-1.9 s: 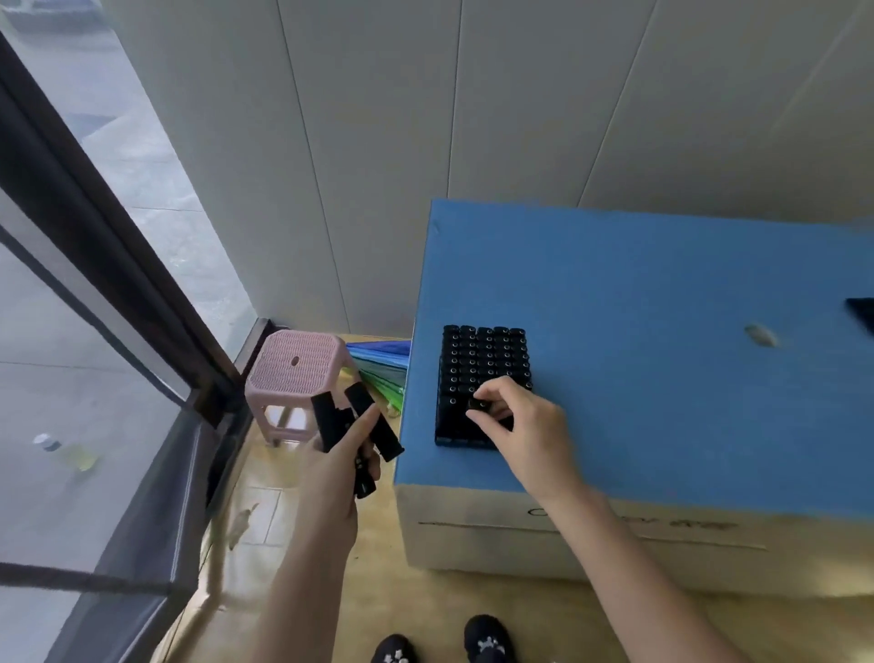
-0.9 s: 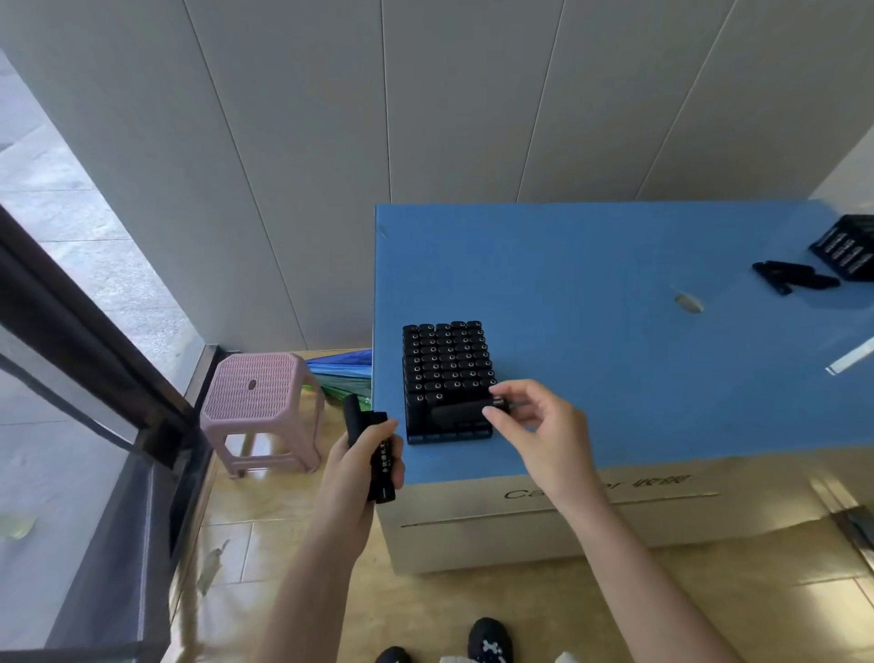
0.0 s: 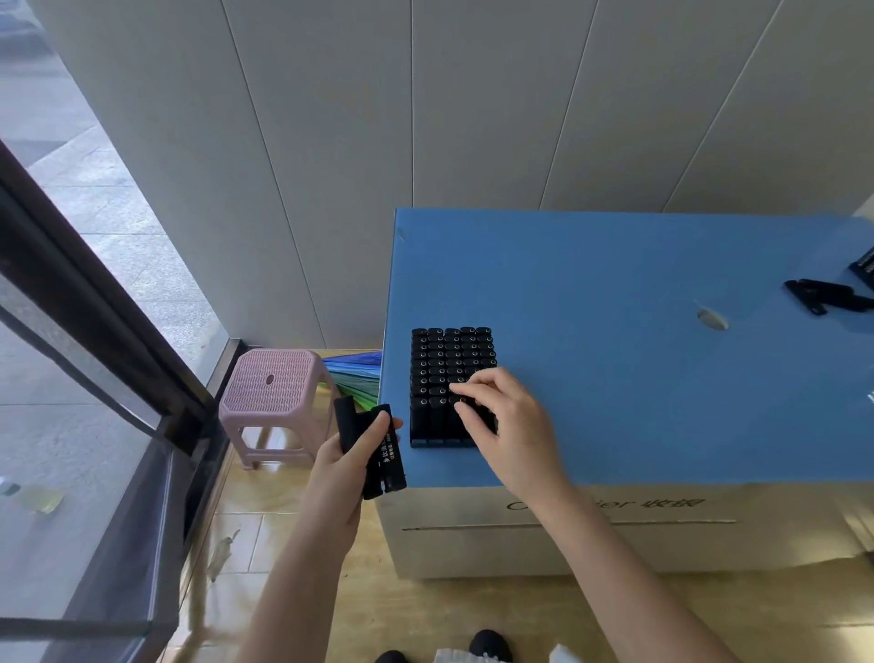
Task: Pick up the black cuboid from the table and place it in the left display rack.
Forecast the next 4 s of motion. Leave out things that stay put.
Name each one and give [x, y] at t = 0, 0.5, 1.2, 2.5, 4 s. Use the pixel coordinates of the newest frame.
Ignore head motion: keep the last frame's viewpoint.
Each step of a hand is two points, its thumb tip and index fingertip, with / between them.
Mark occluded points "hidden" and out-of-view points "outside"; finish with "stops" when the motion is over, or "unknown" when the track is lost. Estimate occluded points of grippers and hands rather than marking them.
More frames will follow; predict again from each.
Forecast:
black cuboid lighter: [388, 451] [446, 440] [485, 412] hidden hidden
black cuboid lighter: [370, 458] [401, 461] [391, 475] [513, 430] hidden
black cuboid lighter: [347, 424] [382, 427] [366, 434] [387, 440] [441, 425]
left hand: [389, 414]/[400, 418] [427, 420]/[427, 442] [406, 424]/[423, 436] [413, 421]/[420, 441] [388, 453]/[380, 437]
right hand: [458, 399]/[452, 386] [453, 431]/[435, 447] [481, 411]/[480, 398] [517, 421]/[523, 409] [451, 429]/[447, 411]

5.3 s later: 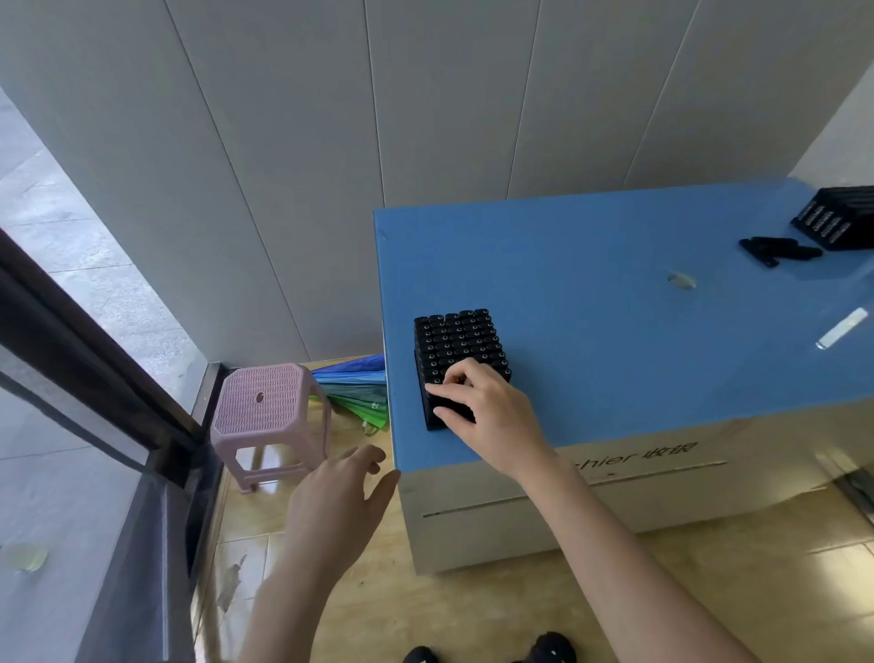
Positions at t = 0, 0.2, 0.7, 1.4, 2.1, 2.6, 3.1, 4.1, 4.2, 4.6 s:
black cuboid lighter: hidden hidden hidden hidden [805, 228] [809, 224] [817, 233] outside outside [654, 449]
black cuboid lighter: hidden hidden hidden hidden [821, 240] [795, 243] [796, 247] [859, 443] [806, 475] [583, 525]
black cuboid lighter: hidden hidden hidden hidden [803, 243] [777, 245] [777, 247] [871, 450] [819, 486] [579, 568]
black cuboid lighter: [758, 253] [758, 253] [758, 253] [758, 253] [758, 253] [761, 242] [770, 257] outside [841, 552] [610, 603]
left hand: [401, 460]/[389, 444] [446, 443]/[438, 430] [731, 425]/[712, 415] [858, 335]/[831, 329] [825, 249]/[766, 255] [780, 248]/[746, 232] [774, 257]/[763, 255] [860, 429]/[872, 485] [819, 456]/[816, 493] [572, 512]/[585, 547]
right hand: [438, 404]/[428, 383] [492, 407]/[481, 378] [824, 425]/[805, 404] outside [852, 252]/[829, 236] [802, 247]/[780, 224] [797, 250]/[797, 248] outside [837, 486]/[806, 499] [614, 439]/[614, 453]

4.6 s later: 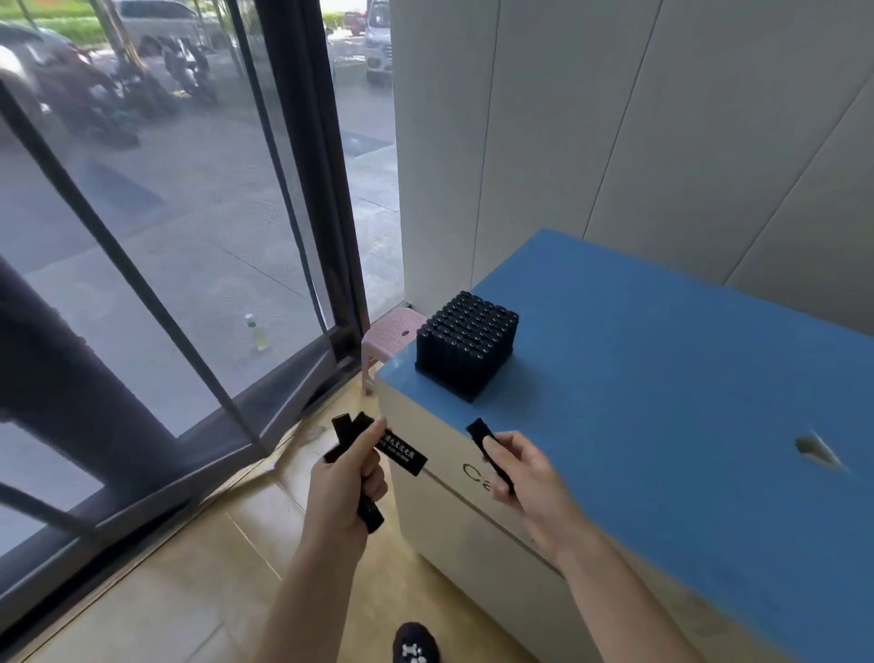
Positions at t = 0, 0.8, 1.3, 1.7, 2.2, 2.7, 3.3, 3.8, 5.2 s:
black cuboid lighter: [490, 452] [424, 337] [413, 326] [412, 329] hidden hidden hidden hidden hidden
black cuboid lighter: [393, 446] [375, 338] [375, 329] [379, 324] [400, 342] [446, 347] [439, 354] hidden hidden
black cuboid lighter: [345, 435] [347, 313] [355, 299] [356, 294] [379, 311] [378, 336] [378, 337] [387, 339] [452, 353]
black cuboid lighter: [362, 499] [337, 362] [335, 343] [336, 339] [351, 347] [357, 366] [354, 367] [350, 367] [348, 361]
left hand: [388, 425]/[372, 445] [378, 320]/[364, 328] [377, 309]/[370, 315] [378, 304]/[368, 316] [395, 324]/[396, 330] [391, 335]/[401, 343] [392, 330]/[405, 341] [398, 335]/[403, 354] [384, 327]/[393, 334]
right hand: [487, 439]/[482, 453] [438, 354]/[454, 326] [432, 342]/[438, 328] [430, 342]/[431, 339] [400, 332]/[386, 334] [451, 347]/[449, 340] [439, 355]/[442, 351] [424, 328]/[423, 330] [449, 355]/[459, 347]

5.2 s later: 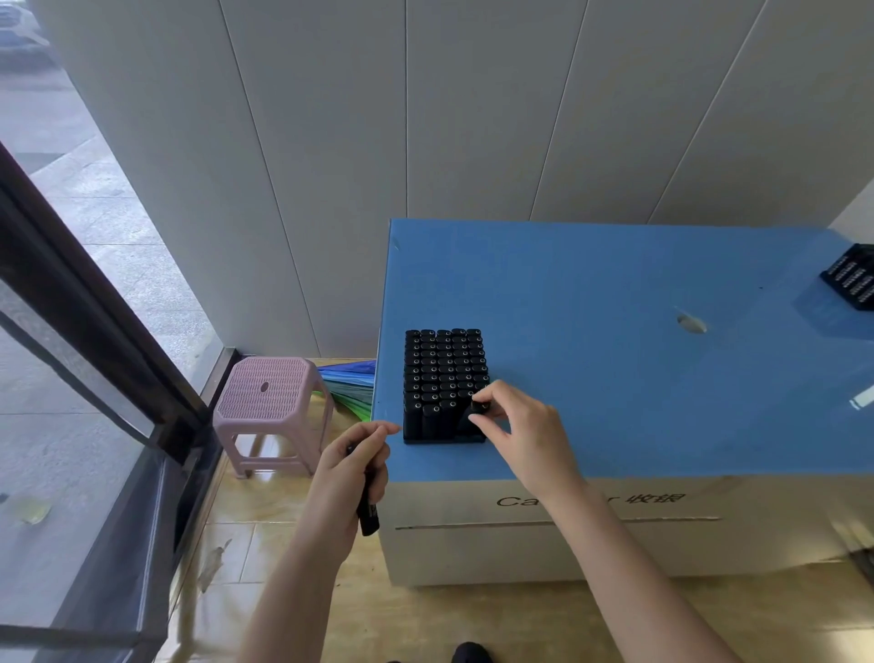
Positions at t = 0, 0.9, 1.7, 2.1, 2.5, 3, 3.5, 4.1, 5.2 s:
black display rack of lighters: [445, 383] [445, 383] [445, 383] [445, 383] [445, 383] [445, 383] [447, 384] [448, 417] [446, 450]
black cuboid lighter: [366, 499] [418, 474] [513, 432] [492, 410] [488, 416] [480, 417] hidden hidden hidden
left hand: [383, 429]/[402, 431] [408, 397]/[429, 429] [395, 415]/[404, 434] [387, 424]/[394, 439] [390, 427]/[393, 439] [394, 429]/[397, 441] [414, 452]/[417, 395] [410, 496]/[408, 432] [394, 477]/[405, 490]
right hand: [470, 414]/[476, 400] [431, 444]/[401, 478] [504, 424]/[504, 404] [484, 420]/[485, 400] [482, 424]/[481, 404] [475, 426]/[482, 413] [483, 454]/[470, 398] [474, 488]/[471, 446] [489, 488]/[478, 493]

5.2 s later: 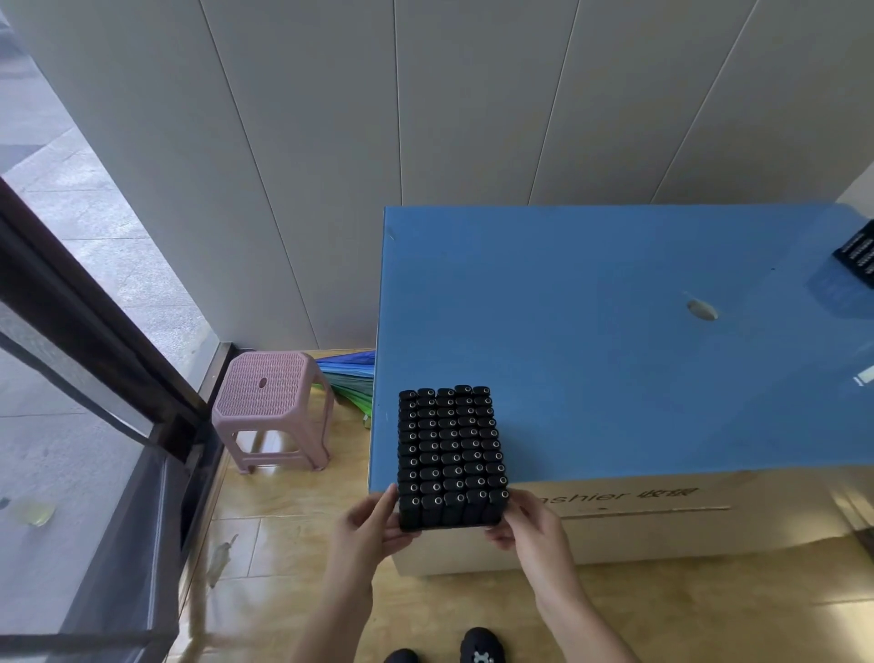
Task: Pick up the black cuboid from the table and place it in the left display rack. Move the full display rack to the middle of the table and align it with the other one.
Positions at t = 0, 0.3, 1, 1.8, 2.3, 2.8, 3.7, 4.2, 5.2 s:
black display rack of lighters: [451, 457] [450, 472] [450, 485] [649, 500] outside outside outside outside outside
left hand: [398, 486]/[409, 499] [396, 489]/[414, 514] [388, 496]/[410, 517] [555, 512]/[585, 529] [863, 535]/outside outside outside outside outside
right hand: [497, 494]/[485, 499] [497, 489]/[477, 504] [494, 508]/[476, 516] [706, 540]/[679, 543] outside outside outside outside outside

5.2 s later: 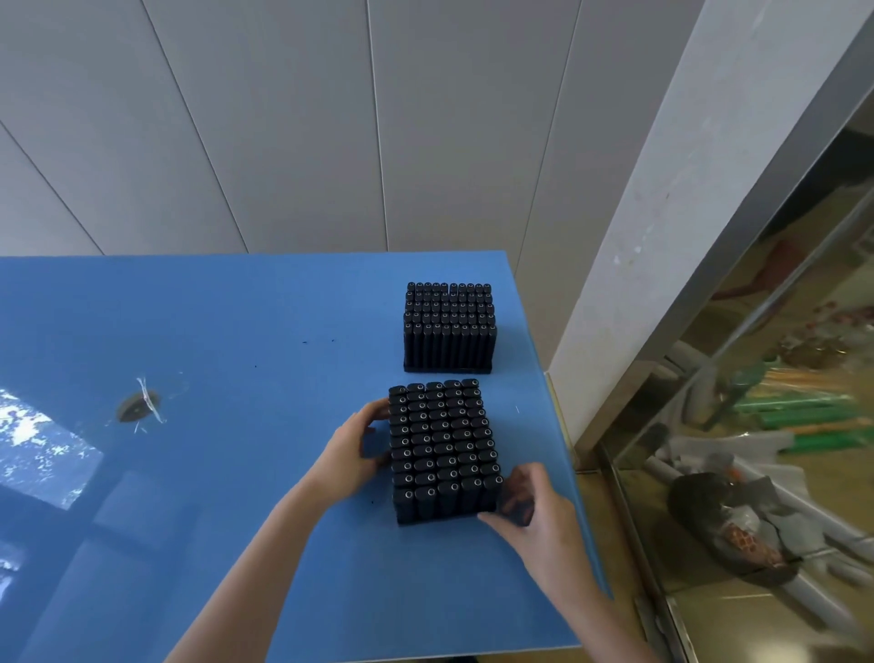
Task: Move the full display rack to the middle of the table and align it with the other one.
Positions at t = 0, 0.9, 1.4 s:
black display rack of lighters: [442, 448] [454, 446] [454, 396]
left hand: [387, 456]/[398, 405] [416, 497]/[420, 462] [428, 446]/[413, 418]
right hand: [475, 519]/[504, 492] [480, 514]/[504, 443] [484, 445]/[489, 397]

